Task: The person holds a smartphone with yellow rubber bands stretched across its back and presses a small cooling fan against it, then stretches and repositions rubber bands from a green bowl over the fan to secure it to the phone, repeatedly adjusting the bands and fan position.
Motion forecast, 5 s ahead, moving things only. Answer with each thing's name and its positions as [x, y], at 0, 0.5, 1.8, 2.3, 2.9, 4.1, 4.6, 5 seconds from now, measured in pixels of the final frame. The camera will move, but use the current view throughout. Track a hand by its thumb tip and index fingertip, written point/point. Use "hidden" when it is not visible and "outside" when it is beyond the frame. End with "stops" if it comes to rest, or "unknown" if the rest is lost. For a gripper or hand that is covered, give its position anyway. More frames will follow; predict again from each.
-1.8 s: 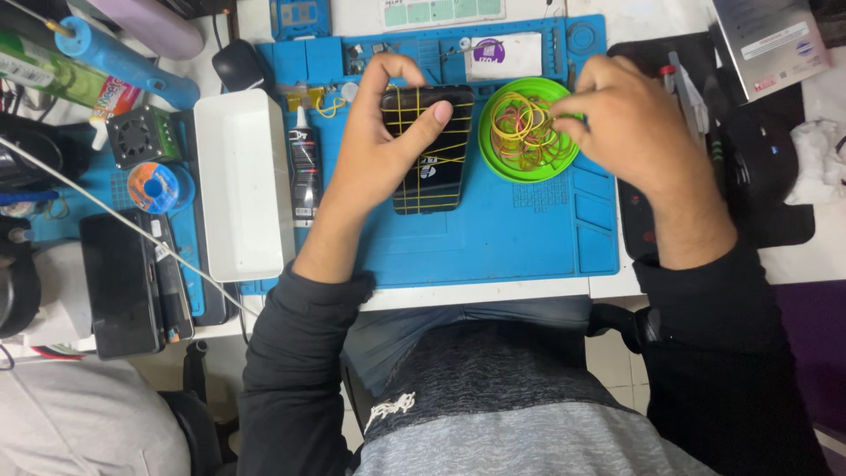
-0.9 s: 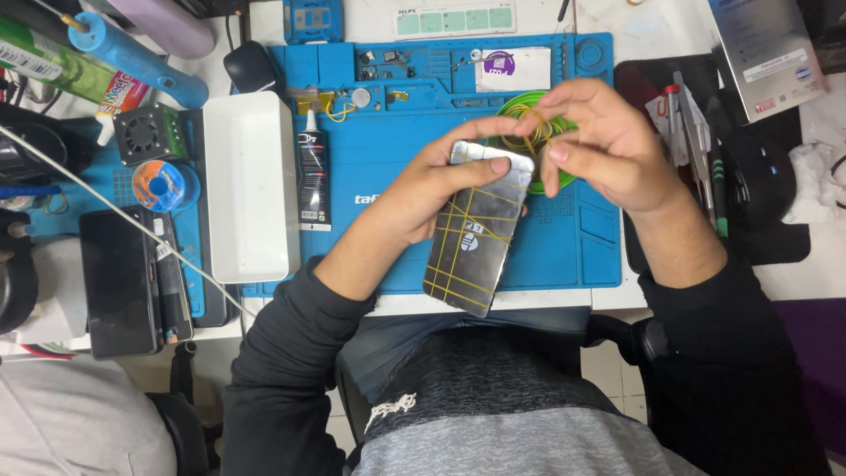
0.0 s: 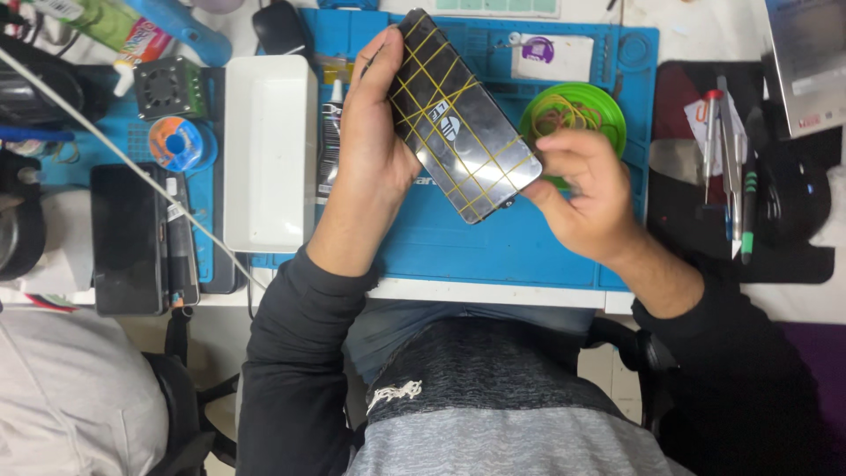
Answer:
black smartphone wrapped in yellow bands: [456, 116] [409, 113] [430, 138] [432, 137] [446, 143] [447, 121] [447, 112] [462, 119]
yellow rubber band: hidden hidden hidden [548, 127] [599, 117] [505, 130] [474, 104] [487, 109]
left hand: [386, 41]/[400, 33] [377, 38]/[376, 35] [445, 78]/[437, 62] [449, 75]/[440, 61] [475, 98]/[458, 67] [402, 47]/[407, 18] [382, 41]/[383, 3] [385, 41]/[418, 2]
right hand: [526, 182]/[546, 141] [601, 132]/[599, 122] [564, 174]/[556, 167] [562, 136]/[559, 119] [607, 121]/[609, 110] [558, 214]/[580, 171] [534, 181]/[544, 149] [539, 198]/[549, 163]

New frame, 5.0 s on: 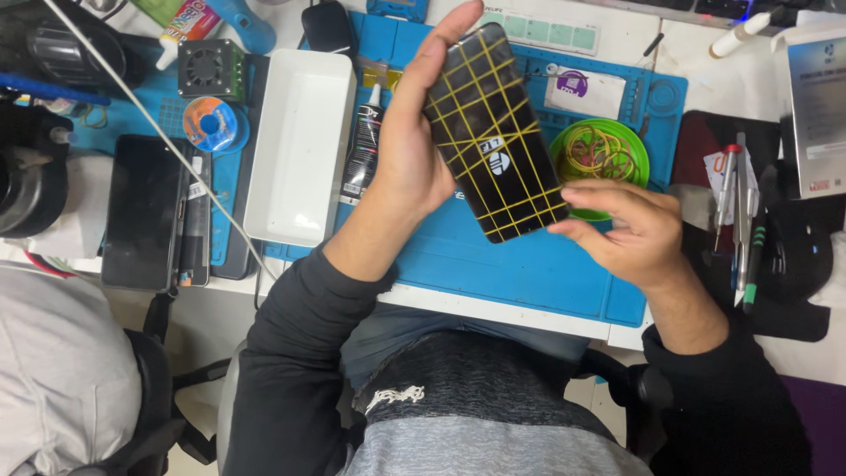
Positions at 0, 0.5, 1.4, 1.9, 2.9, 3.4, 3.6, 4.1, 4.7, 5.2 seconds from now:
black smartphone wrapped in yellow bands: [493, 135] [498, 141] [569, 192] [552, 103] [520, 134] [508, 157] [491, 140] [481, 165] [489, 180] [513, 182]
small black and green cooling fan: [211, 70] [211, 70] [211, 70] [192, 38] outside [660, 99] [587, 154] [514, 318] [504, 309] [490, 307]
left hand: [432, 50]/[469, 18] [449, 53]/[474, 43] [486, 149]/[538, 161] [492, 81]/[570, 90] [477, 116]/[518, 110] [464, 134]/[532, 123] [445, 116]/[503, 97] [437, 137]/[512, 123] [447, 153]/[519, 132] [467, 156]/[514, 109]
right hand: [552, 223]/[567, 190] [538, 236]/[562, 185] [632, 157]/[603, 141] [703, 26]/[677, 54] outside [611, 153]/[665, 21] [576, 191]/[584, 99] [514, 347]/[470, 319] [503, 348]/[465, 321] [479, 363]/[465, 310]

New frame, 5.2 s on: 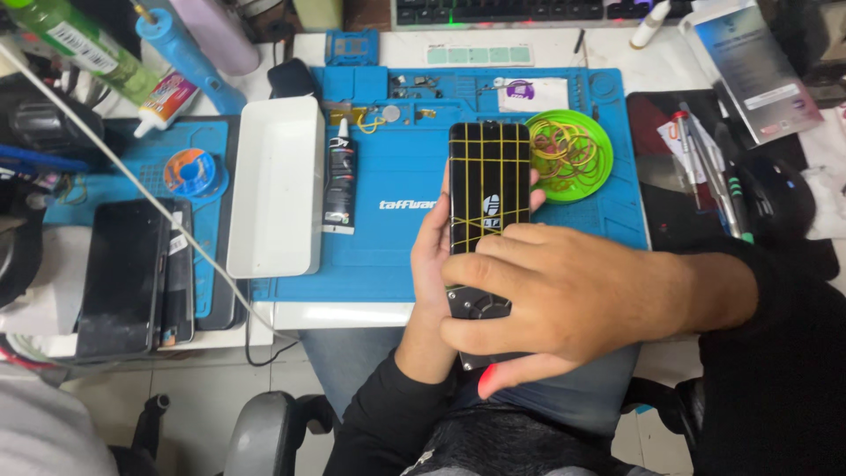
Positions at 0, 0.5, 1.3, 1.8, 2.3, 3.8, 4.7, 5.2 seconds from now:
black smartphone wrapped in yellow bands: [489, 209] [506, 215] [481, 212] [493, 236] [473, 218] [490, 224] [500, 225] [508, 233]
small black and green cooling fan: [486, 321] [476, 291] [479, 282] [493, 210] [541, 175] [557, 126] [496, 263] [523, 190]
left hand: [440, 192]/[476, 144] [450, 214]/[492, 183] [433, 207]/[492, 185] [455, 214]/[491, 204] [424, 200]/[463, 170] [444, 208]/[500, 187] [469, 216]/[472, 200] [449, 219]/[482, 183]
right hand: [490, 392]/[464, 333] [481, 348]/[446, 309] [480, 347]/[461, 318] [484, 271]/[455, 236] [526, 246]/[502, 207] [536, 180]/[513, 129] [507, 317]/[479, 271] [519, 244]/[480, 199]

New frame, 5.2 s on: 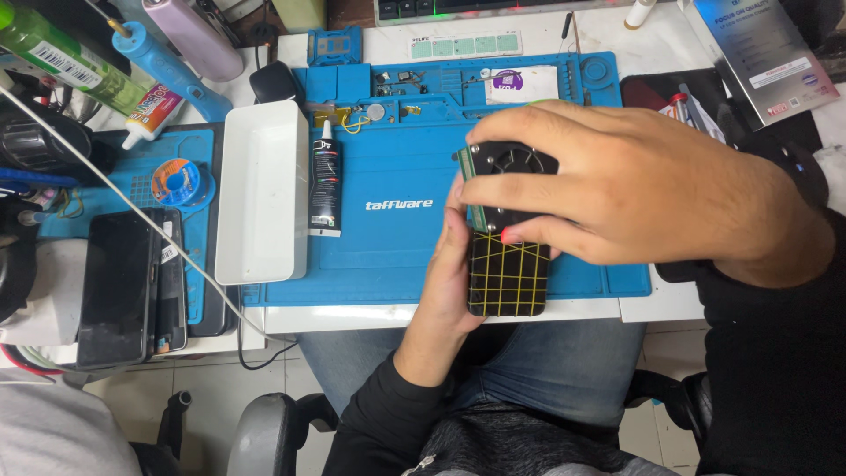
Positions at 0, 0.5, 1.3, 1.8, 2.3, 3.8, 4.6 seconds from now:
black smartphone wrapped in yellow bands: [508, 227] [500, 219] [487, 222] [488, 215] [490, 219] [494, 221] [498, 224]
small black and green cooling fan: [510, 185] [474, 302] [493, 148] [462, 288] [552, 139] [498, 265] [531, 155]
left hand: [446, 215]/[480, 176] [455, 212]/[477, 163] [436, 206]/[480, 186] [443, 217]/[486, 195] [442, 203]/[502, 181] [469, 217]/[465, 201] [444, 203]/[472, 158]
right hand: [512, 240]/[468, 197] [493, 353]/[457, 322] [473, 212]/[440, 157] [474, 347]/[432, 309] [538, 202]/[512, 147] [517, 329]/[486, 285] [524, 214]/[486, 167]

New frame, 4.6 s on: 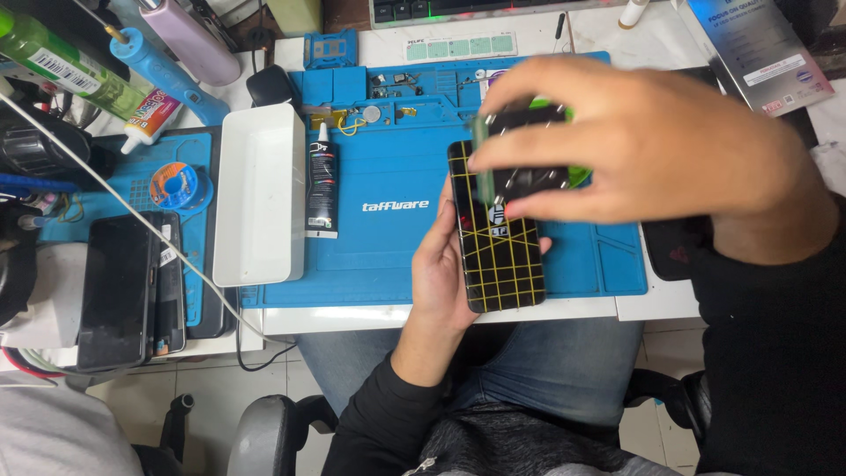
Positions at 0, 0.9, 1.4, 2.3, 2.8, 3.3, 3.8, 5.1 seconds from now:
black smartphone wrapped in yellow bands: [496, 225] [512, 221] [514, 232] [522, 264] [512, 252] [490, 222] [476, 200] [481, 205]
small black and green cooling fan: [526, 155] [556, 126] [679, 90] [714, 206] [637, 246] [568, 280] [499, 308] [486, 266]
left hand: [442, 204]/[470, 159] [456, 208]/[506, 172] [451, 225]/[517, 177] [456, 264]/[533, 211] [454, 248]/[516, 197] [437, 224]/[484, 204] [429, 200]/[492, 168] [430, 199]/[437, 150]
right hand: [519, 214]/[481, 167] [551, 184]/[513, 100] [660, 170]/[642, 51] [703, 290]/[654, 191] [632, 315]/[574, 241] [587, 342]/[521, 284] [519, 359]/[463, 320] [504, 323]/[448, 276]

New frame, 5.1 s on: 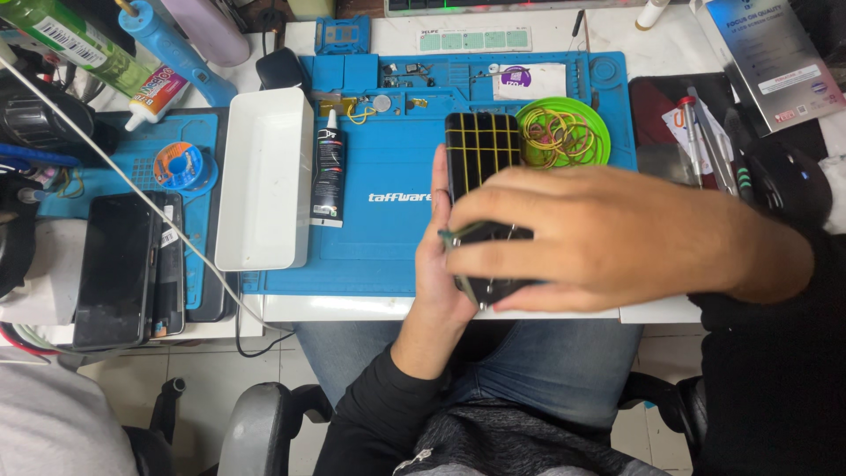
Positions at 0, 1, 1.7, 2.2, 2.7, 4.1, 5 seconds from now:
black smartphone wrapped in yellow bands: [486, 201] [491, 202] [498, 210] stops
small black and green cooling fan: [492, 262] [487, 288] [509, 170] [497, 191] [494, 221] [515, 111] [496, 159]
left hand: [436, 192]/[445, 144] [440, 191]/[458, 141] [450, 192]/[467, 147] [458, 195]/[481, 155] [454, 199]/[463, 149] [454, 197]/[479, 153] [457, 198]/[488, 176]
right hand: [507, 319]/[454, 270] [510, 340]/[466, 309] [504, 230]/[469, 189] [498, 249]/[469, 216] [521, 234]/[473, 251] [500, 179]/[481, 150] [493, 209]/[466, 186]

